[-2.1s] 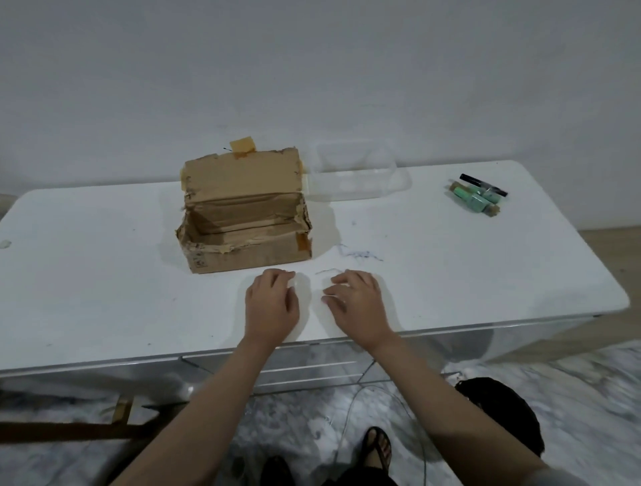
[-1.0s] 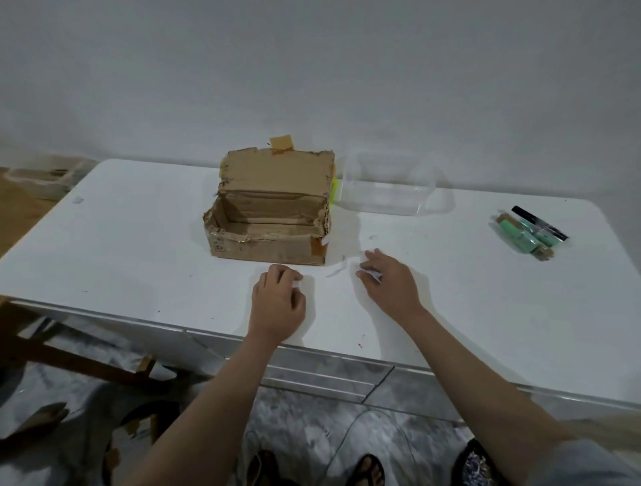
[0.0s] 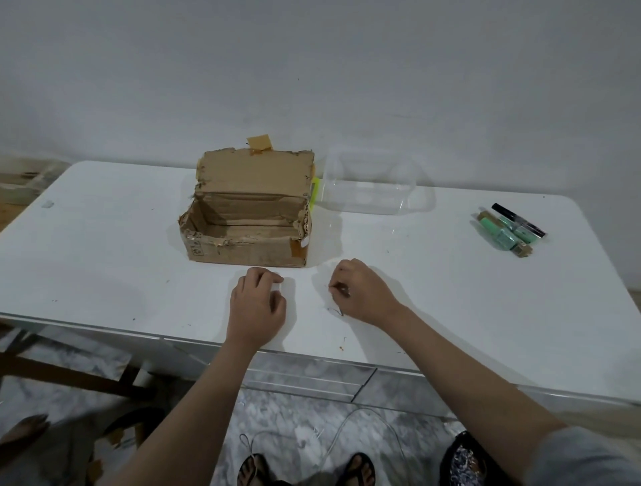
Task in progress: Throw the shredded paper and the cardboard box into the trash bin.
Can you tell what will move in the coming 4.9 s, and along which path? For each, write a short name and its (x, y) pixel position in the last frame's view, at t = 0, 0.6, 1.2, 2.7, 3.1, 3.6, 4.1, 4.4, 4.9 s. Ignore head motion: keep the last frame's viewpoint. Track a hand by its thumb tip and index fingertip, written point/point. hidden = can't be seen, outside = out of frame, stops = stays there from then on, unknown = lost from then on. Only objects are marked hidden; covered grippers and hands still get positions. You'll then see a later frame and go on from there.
shredded paper scraps: (340, 294) (362, 293) (348, 306) hidden outside (582, 484) hidden hidden hidden
left hand: (276, 295)/(278, 284) (276, 295)/(278, 284) (274, 296)/(278, 285) (562, 349)/(548, 329) (564, 348)/(547, 324) (565, 348)/(548, 323) (574, 354)/(550, 326) (498, 351)/(496, 332) (306, 300)/(302, 287)
right hand: (334, 288)/(334, 291) (381, 262)/(389, 247) (332, 302)/(344, 302) outside outside outside outside (620, 425)/(617, 415) (353, 281)/(351, 257)

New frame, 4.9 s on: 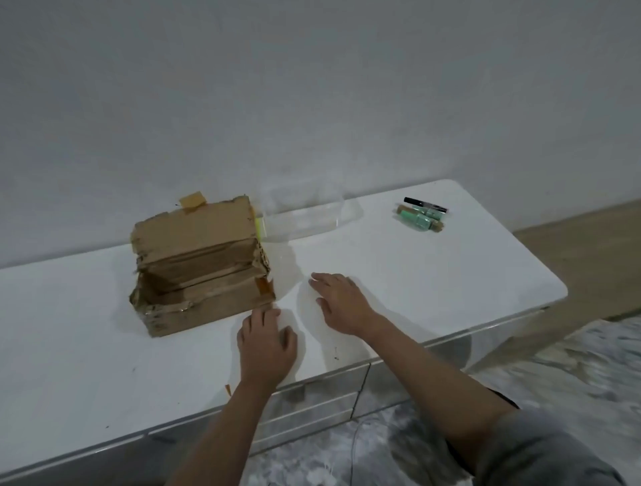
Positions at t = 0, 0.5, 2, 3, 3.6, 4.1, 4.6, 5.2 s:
brown cardboard box: (200, 269) (200, 269) (218, 268) (214, 270) (217, 284) (371, 279) outside (571, 438)
left hand: (288, 329)/(278, 320) (287, 330)/(278, 321) (195, 311)/(190, 311) (108, 247)/(131, 238) (155, 288)/(146, 284) (322, 261)/(319, 253) (626, 370)/(604, 353) (561, 437)/(546, 426)
right hand: (322, 297)/(313, 277) (364, 310)/(355, 309) (237, 255)/(236, 252) (230, 214)/(251, 190) (251, 263)/(264, 245) (431, 274)/(445, 263) outside (611, 439)/(629, 443)

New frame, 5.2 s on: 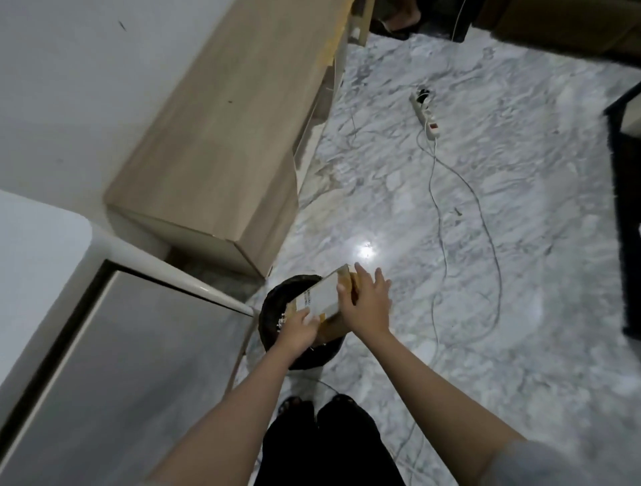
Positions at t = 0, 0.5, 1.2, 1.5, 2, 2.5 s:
brown cardboard box: (322, 307) (289, 374) hidden hidden hidden hidden
bunch of green stationery and black marker: (0, 150) (0, 150) (0, 150) outside outside outside
left hand: (317, 313)/(309, 306) (226, 318)/(227, 300) outside unknown
right hand: (340, 283)/(355, 265) (257, 249)/(264, 229) outside outside outside unknown

